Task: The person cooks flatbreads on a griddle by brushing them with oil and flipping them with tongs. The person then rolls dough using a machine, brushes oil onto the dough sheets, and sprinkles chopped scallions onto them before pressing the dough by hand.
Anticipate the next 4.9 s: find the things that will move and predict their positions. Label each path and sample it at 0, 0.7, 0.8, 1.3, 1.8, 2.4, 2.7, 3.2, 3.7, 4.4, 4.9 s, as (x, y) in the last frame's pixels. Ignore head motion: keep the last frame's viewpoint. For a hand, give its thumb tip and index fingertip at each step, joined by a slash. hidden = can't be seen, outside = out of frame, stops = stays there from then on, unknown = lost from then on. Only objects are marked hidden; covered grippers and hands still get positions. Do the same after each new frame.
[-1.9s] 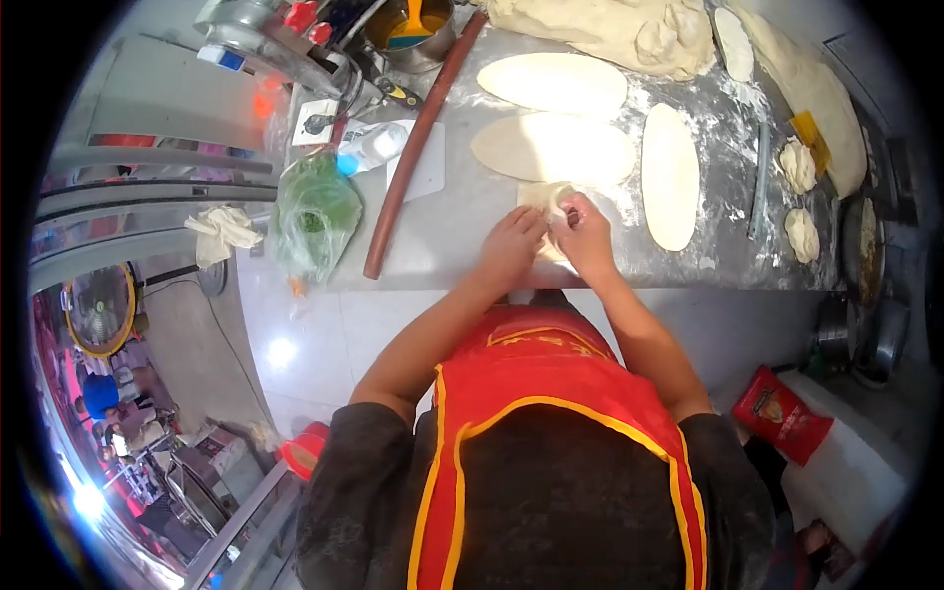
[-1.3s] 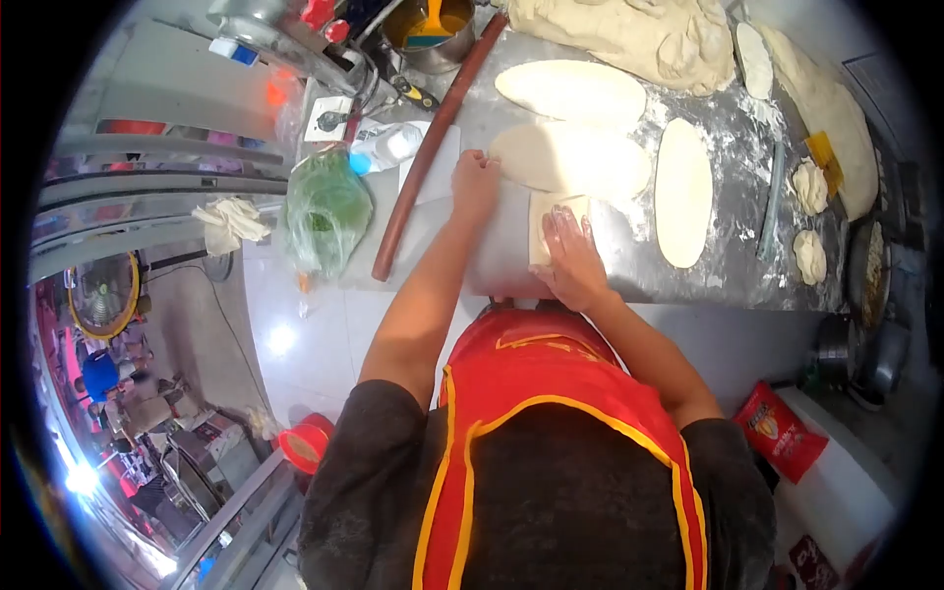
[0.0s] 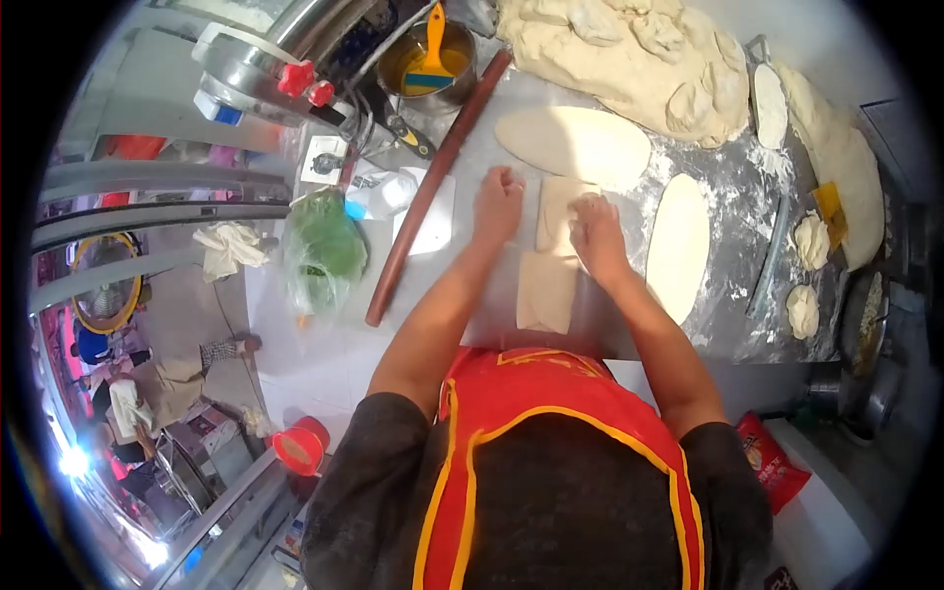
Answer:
flat dough piece: (572, 145) (603, 146) (604, 144) (578, 140) stops
flat dough piece: (679, 248) (679, 248) (679, 248) (679, 248) (667, 264) (662, 272) (669, 266) (679, 255) (677, 253) (626, 263) (633, 308)
left hand: (516, 179)/(505, 170) (597, 139)/(586, 130) (590, 140)/(583, 131) (556, 150)/(554, 135) (648, 213)/(653, 199) (675, 240)/(675, 218) (675, 291)/(678, 281) (681, 271)/(677, 267) (672, 241)/(670, 220) (619, 254)/(614, 240) (577, 178)/(567, 165)
right hand: (585, 213)/(582, 196) (638, 153)/(644, 154) (636, 150)/(643, 150) (643, 149)/(643, 137) (704, 231)/(706, 219) (704, 247)/(707, 224) (702, 304)/(703, 287) (713, 285)/(711, 278) (693, 248)/(699, 227) (647, 264)/(655, 245) (648, 224)/(653, 209)

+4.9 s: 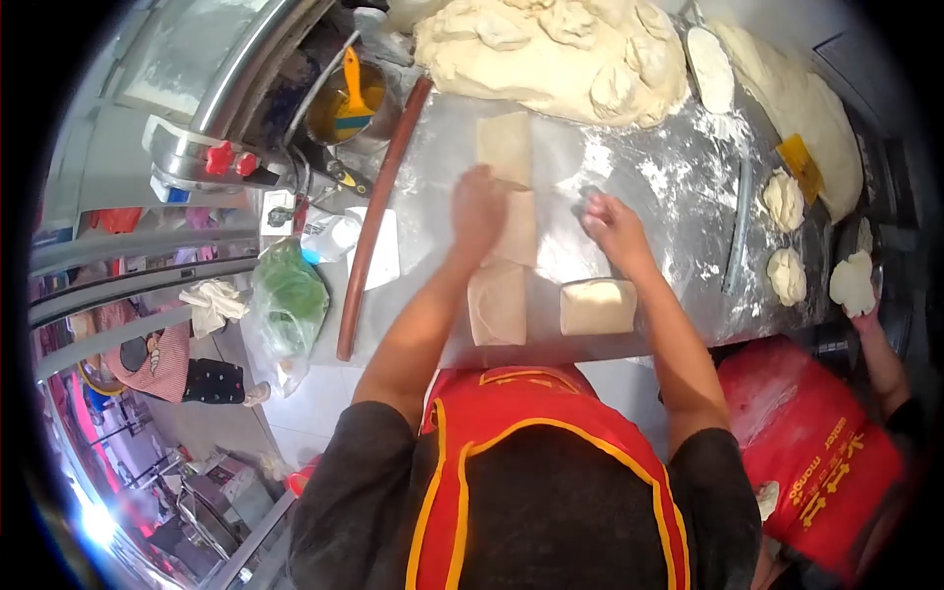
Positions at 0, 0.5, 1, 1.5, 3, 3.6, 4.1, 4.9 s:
flat dough piece: (504, 147) (493, 149) (413, 259) (412, 262) (209, 26) (231, 35) (240, 31) (246, 29)
left hand: (503, 188)/(492, 177) (479, 133)/(482, 139) (401, 262)/(401, 262) (405, 261)/(399, 255) (193, 27)/(183, 17) (217, 35)/(217, 30) (229, 30)/(232, 28) (245, 27)/(239, 24)
right hand: (587, 220)/(591, 203) (496, 134)/(494, 142) (520, 177)/(537, 155) (562, 199)/(571, 175) (233, 97)/(238, 82) (239, 248)/(234, 228) (281, 201)/(291, 196) (352, 33)/(344, 38)

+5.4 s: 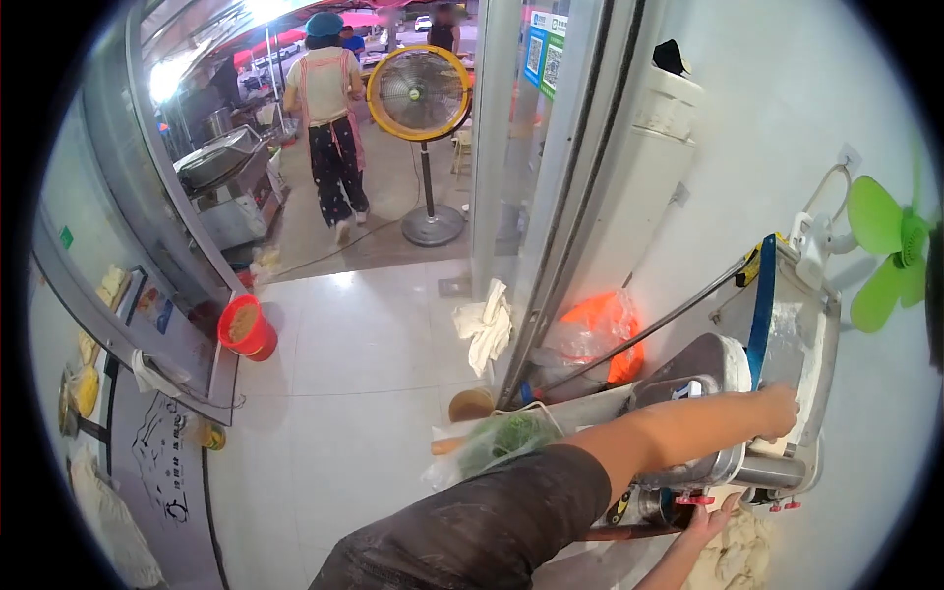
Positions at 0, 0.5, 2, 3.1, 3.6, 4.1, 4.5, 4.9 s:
flat dough piece: (771, 441) (722, 506) (699, 518) (642, 577) stops
left hand: (769, 442)/(777, 430) (770, 442)/(771, 439) (734, 482)/(753, 489) (596, 588)/(597, 579) outside outside outside outside/(601, 580)
right hand: (737, 492)/(733, 479) (725, 515)/(722, 504) (693, 586)/(697, 571) outside outside outside outside outside

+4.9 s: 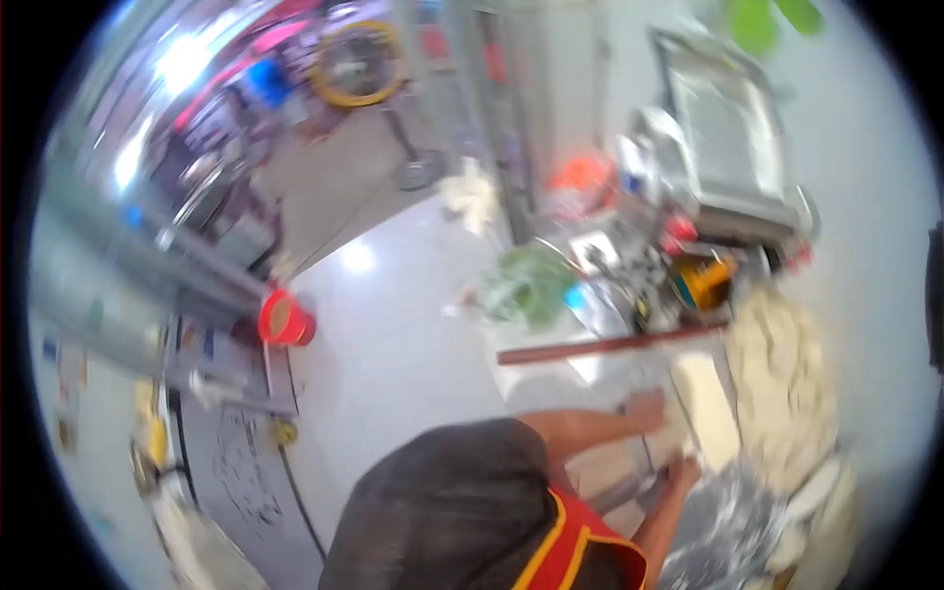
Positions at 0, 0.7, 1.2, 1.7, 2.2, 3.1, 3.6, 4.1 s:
flat dough piece: (665, 435) (743, 309) (723, 145) (724, 169) (730, 180) (741, 194) (720, 262) (728, 279)
left hand: (661, 418)/(655, 400) (748, 271)/(751, 249) (719, 145)/(720, 143) (713, 164)/(715, 160) (713, 176)/(718, 169) (718, 172)/(721, 173) (719, 186)/(723, 181) (697, 329)/(701, 337)
right hand: (674, 450)/(678, 458) (755, 322)/(759, 317) (738, 271)/(749, 266) (729, 244)/(719, 239) (731, 246)/(719, 239) (712, 260)/(729, 250) (728, 275)/(728, 267) (730, 310)/(729, 299)

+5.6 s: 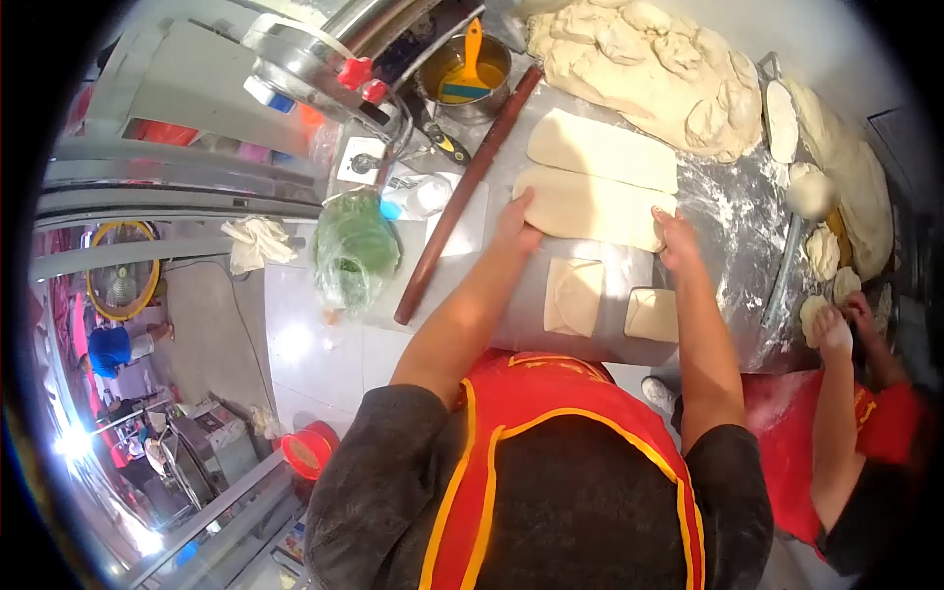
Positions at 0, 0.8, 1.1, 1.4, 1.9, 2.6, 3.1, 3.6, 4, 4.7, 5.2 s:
flat dough piece: (574, 296) (576, 299) (537, 263) (539, 265) outside outside outside outside outside (455, 38) (463, 46)
left hand: (531, 188)/(540, 181) (570, 298)/(565, 280) (517, 260)/(499, 239) (519, 263)/(504, 251) outside outside outside outside outside outside outside
right hand: (653, 210)/(654, 205) (579, 295)/(581, 277) (553, 269)/(561, 266) (550, 264)/(558, 263) outside (432, 15)/(431, 14) (464, 3)/(453, 2) (468, 10)/(462, 9) (462, 5)/(454, 7) (483, 40)/(470, 39) (516, 56)/(506, 51)

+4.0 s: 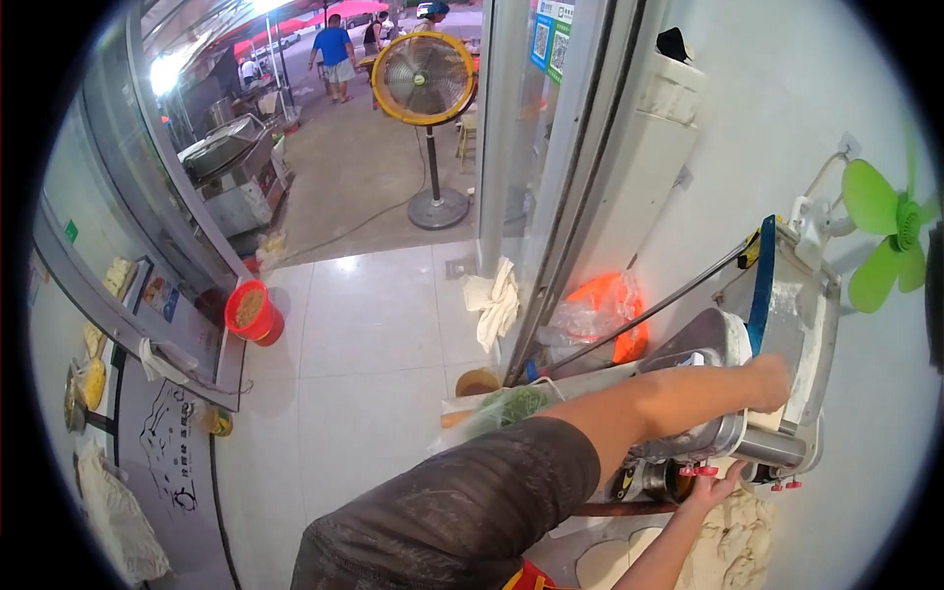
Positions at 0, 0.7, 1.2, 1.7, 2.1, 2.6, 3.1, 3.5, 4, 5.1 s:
flat dough piece: (765, 417) (721, 479) (719, 496) (711, 501) (705, 511) (618, 586) outside stops
flat dough piece: outside outside outside outside outside outside outside outside outside (782, 416)
left hand: (766, 405)/(766, 400) (760, 417)/(767, 421) (783, 470)/(787, 464) (712, 481)/(721, 487) (734, 453)/(752, 459) (644, 527)/(658, 552) (560, 557)/(567, 553) outside outside (773, 403)/(790, 387)
right hand: (743, 462)/(739, 448) (720, 490)/(718, 475) (713, 515)/(713, 502) (707, 543)/(710, 527) (692, 561)/(694, 547) outside outside outside outside (740, 497)/(743, 490)

